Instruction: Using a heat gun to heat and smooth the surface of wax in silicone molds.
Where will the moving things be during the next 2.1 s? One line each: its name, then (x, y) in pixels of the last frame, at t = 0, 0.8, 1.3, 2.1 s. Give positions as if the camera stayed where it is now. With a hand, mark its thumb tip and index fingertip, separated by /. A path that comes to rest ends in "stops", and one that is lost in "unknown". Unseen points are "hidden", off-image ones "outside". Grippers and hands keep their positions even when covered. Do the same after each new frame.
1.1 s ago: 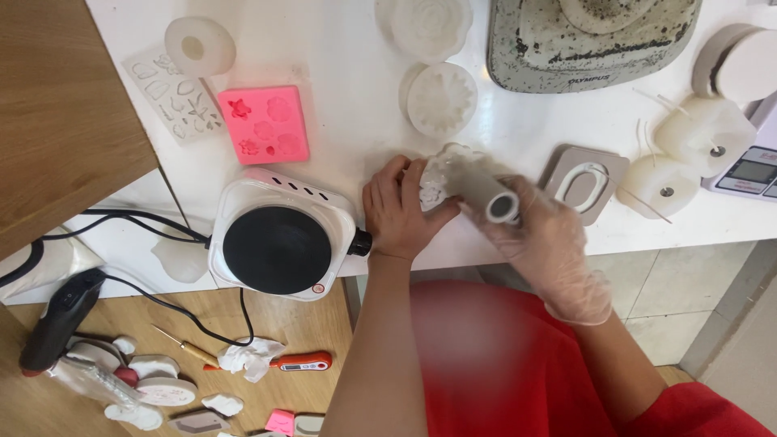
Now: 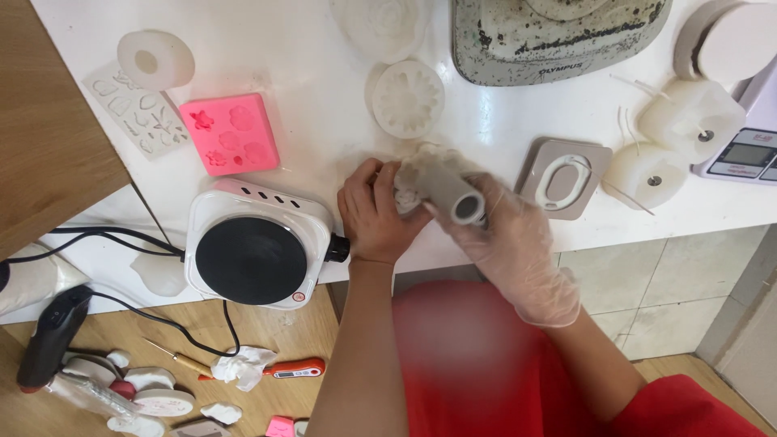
gray handheld heat gun: (448, 193) (452, 226) (467, 192) (436, 210)
left hand: (429, 183)/(397, 162) (438, 185)/(398, 160) (440, 185)/(397, 161) (411, 180)/(399, 160)
right hand: (430, 206)/(458, 192) (439, 231)/(458, 218) (455, 209)/(470, 188) (430, 225)/(444, 200)

